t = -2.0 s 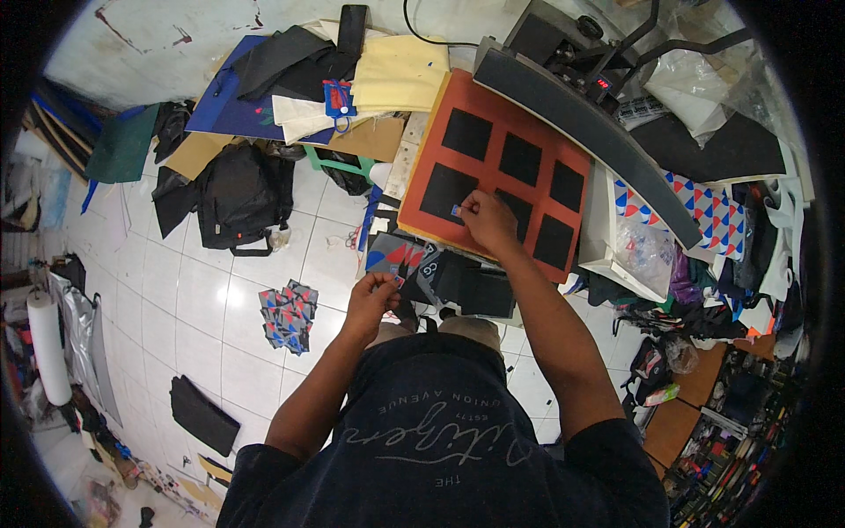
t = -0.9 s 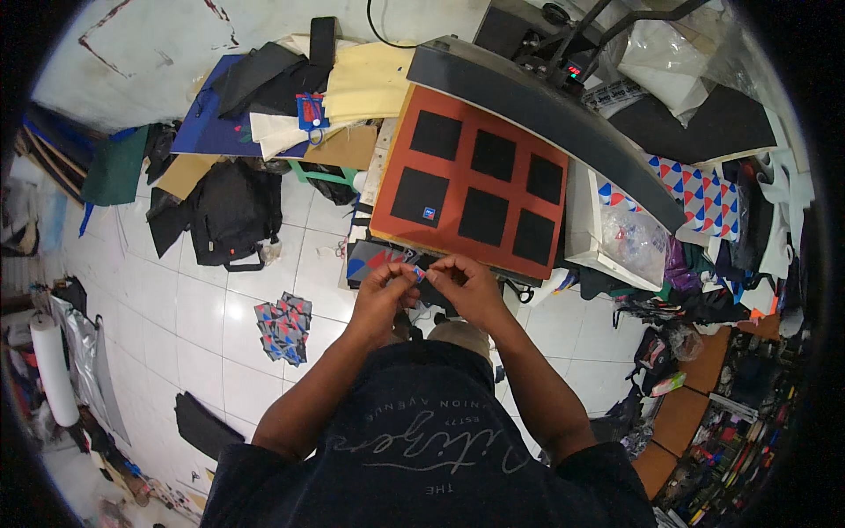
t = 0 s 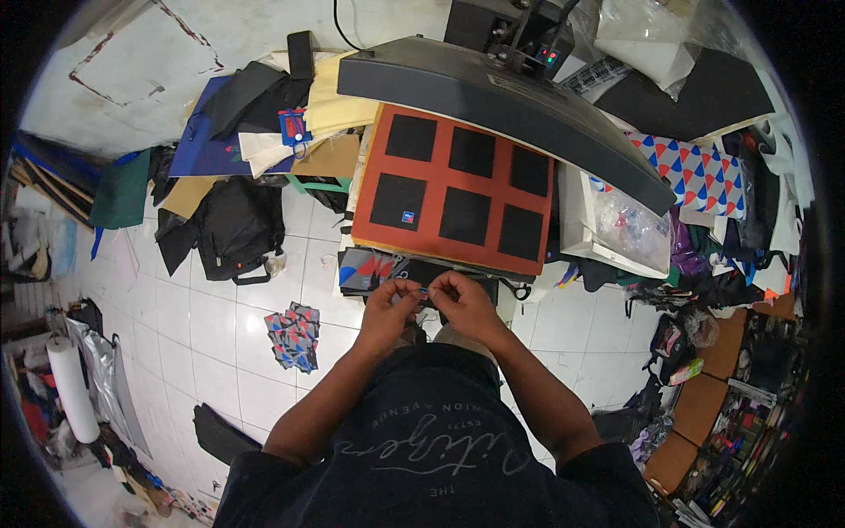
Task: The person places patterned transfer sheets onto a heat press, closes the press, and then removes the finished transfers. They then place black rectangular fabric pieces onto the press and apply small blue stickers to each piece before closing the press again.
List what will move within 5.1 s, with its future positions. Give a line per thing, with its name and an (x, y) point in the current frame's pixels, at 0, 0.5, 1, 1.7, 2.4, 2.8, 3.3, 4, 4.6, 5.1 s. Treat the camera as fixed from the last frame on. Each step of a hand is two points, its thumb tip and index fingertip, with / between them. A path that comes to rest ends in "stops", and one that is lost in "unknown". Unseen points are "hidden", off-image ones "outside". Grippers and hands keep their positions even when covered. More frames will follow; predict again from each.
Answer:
small blue sticker: (424, 289) (477, 228) stops
small blue sticker: hidden hidden hidden hidden hidden hidden hidden (490, 296) (525, 296) (532, 298)
left hand: (418, 294)/(419, 290) (414, 293)/(414, 290) (401, 299)/(403, 296) (401, 299)/(403, 296) (401, 301)/(402, 298) (398, 301)/(403, 296) (428, 298)/(427, 282) (486, 298)/(491, 286) (518, 296)/(519, 295) (527, 297)/(527, 296)
right hand: (434, 293)/(435, 290) (487, 228)/(490, 228) (486, 231)/(490, 229) (485, 232)/(490, 231) (502, 230)/(506, 228) (486, 236)/(491, 229) (446, 311)/(447, 297) (503, 306)/(503, 296) (537, 305)/(538, 296) (545, 299)/(545, 289)

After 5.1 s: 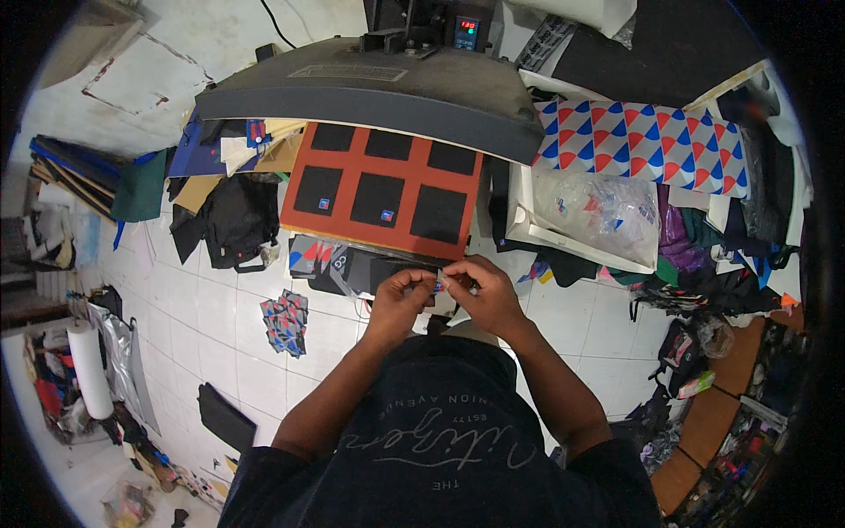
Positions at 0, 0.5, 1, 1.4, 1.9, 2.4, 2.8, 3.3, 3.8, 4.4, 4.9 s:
small blue sticker: (438, 282) (445, 252) (452, 230) stops
bunch of small blue stickers: hidden hidden hidden hidden hidden hidden hidden hidden hidden (394, 312) (382, 291)
left hand: (432, 281)/(436, 281) (418, 286)/(421, 282) (403, 298)/(407, 296) (403, 298)/(406, 296) (401, 300)/(406, 298) (401, 299)/(406, 300) (401, 302)/(405, 302) (403, 300)/(407, 298) (401, 302)/(405, 299) (395, 293)/(403, 286) (361, 258)/(392, 250)
right hand: (449, 284)/(451, 273) (451, 254)/(453, 252) (457, 229)/(463, 227) (455, 229)/(461, 225) (456, 228)/(463, 225) (457, 229)/(463, 225) (469, 222)/(474, 219) (459, 237)/(464, 226) (453, 237)/(457, 225) (460, 245)/(465, 233) (396, 289)/(394, 277)

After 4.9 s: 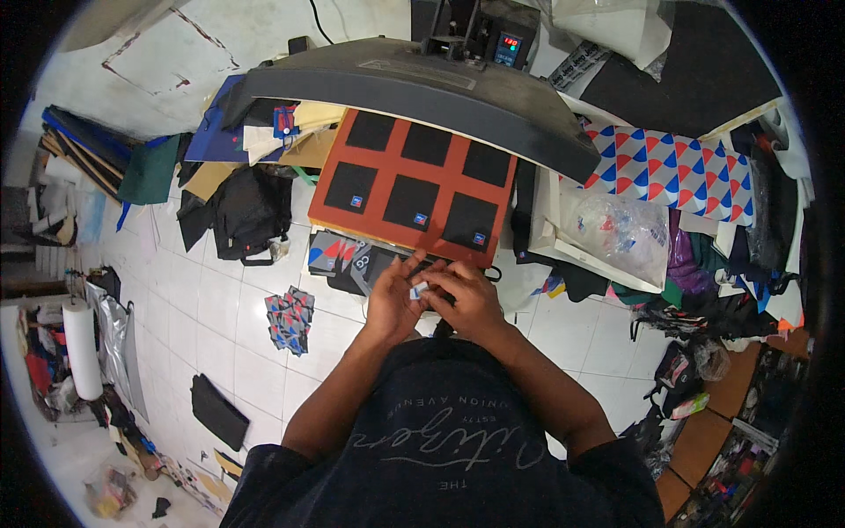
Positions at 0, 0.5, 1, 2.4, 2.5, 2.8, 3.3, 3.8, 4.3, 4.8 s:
small blue sticker: (421, 286) (374, 263) (332, 242) (385, 144) (385, 144) (382, 144) stops
bunch of small blue stickers: (415, 294) (374, 280) hidden hidden hidden hidden hidden hidden hidden (310, 254)
left hand: (397, 259)/(427, 255) (375, 251)/(396, 256) (344, 248)/(349, 250) (298, 253)/(305, 257) (298, 253)/(306, 257) (299, 255)/(306, 259) (303, 259)/(309, 264) (305, 260)/(311, 264) (306, 262)/(313, 266) (294, 227)/(325, 228)
right hand: (431, 293)/(430, 281) (392, 271)/(393, 262) (357, 259)/(361, 248) (405, 142)/(416, 141) (405, 143)/(416, 142) (402, 144)/(414, 143) (397, 143)/(409, 143) (396, 144)/(408, 144) (407, 132)/(420, 131) (324, 238)/(329, 222)

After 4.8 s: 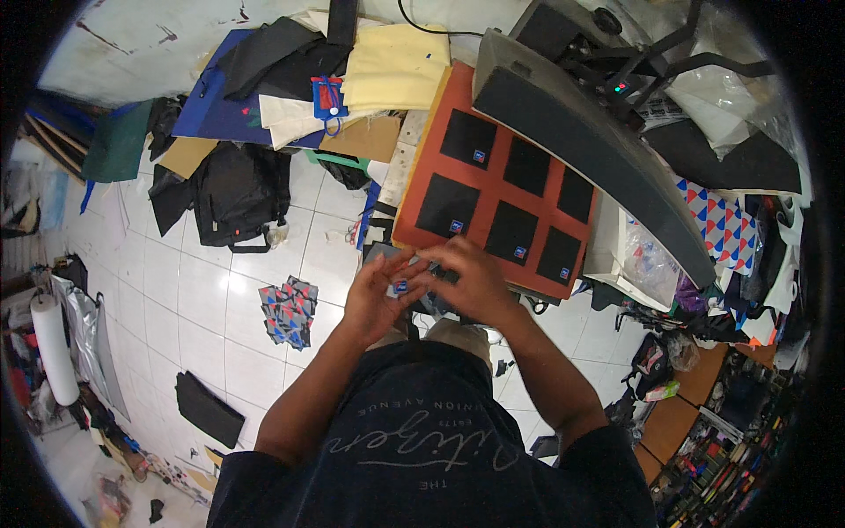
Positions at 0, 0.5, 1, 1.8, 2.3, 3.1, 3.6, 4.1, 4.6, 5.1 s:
small blue sticker: hidden (455, 284) (486, 279) (469, 284) (470, 293) (482, 287) (480, 291) (527, 175) stops
bunch of small blue stickers: (400, 286) (443, 296) (446, 300) (450, 307) (450, 318) hidden hidden hidden hidden hidden
left hand: (380, 254)/(412, 253) (440, 267)/(456, 265) (482, 280)/(485, 278) (462, 289)/(462, 287) (461, 298)/(462, 292) (472, 295)/(476, 290) (472, 297)/(472, 289) (429, 304)/(432, 303) (424, 312)/(427, 308) (423, 309)/(427, 308)
right hand: (429, 274)/(430, 252) (463, 297)/(462, 282) (497, 281)/(487, 274) (610, 479)/(521, 510) (551, 461)/(522, 466) (493, 297)/(490, 285) (495, 292)/(493, 289) (535, 175)/(537, 175) stops

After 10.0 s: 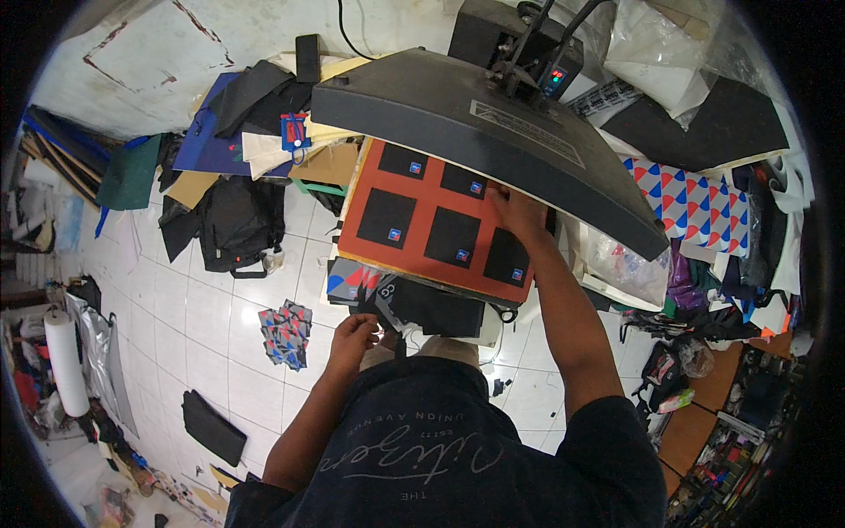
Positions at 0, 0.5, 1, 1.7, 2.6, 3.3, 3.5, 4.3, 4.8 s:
small blue sticker: hidden hidden hidden hidden (401, 282) (468, 312) (485, 320) (493, 312) (522, 228)
bunch of small blue stickers: hidden hidden hidden hidden (388, 297) (433, 333) hidden hidden hidden
left hand: (372, 322)/(376, 320) (372, 320)/(376, 317) (371, 323)/(375, 319) (371, 324)/(375, 320) (377, 279)/(401, 262) (441, 315)/(451, 304) (460, 324)/(464, 321) (482, 315)/(485, 313) (464, 322)/(465, 321)
right hand: (493, 189)/(503, 176) (483, 192)/(490, 178) (483, 192)/(489, 179) (488, 187)/(495, 176) (424, 289)/(424, 273) (465, 325)/(464, 316) (491, 325)/(487, 316) (507, 314)/(505, 309) (527, 232)/(526, 233)

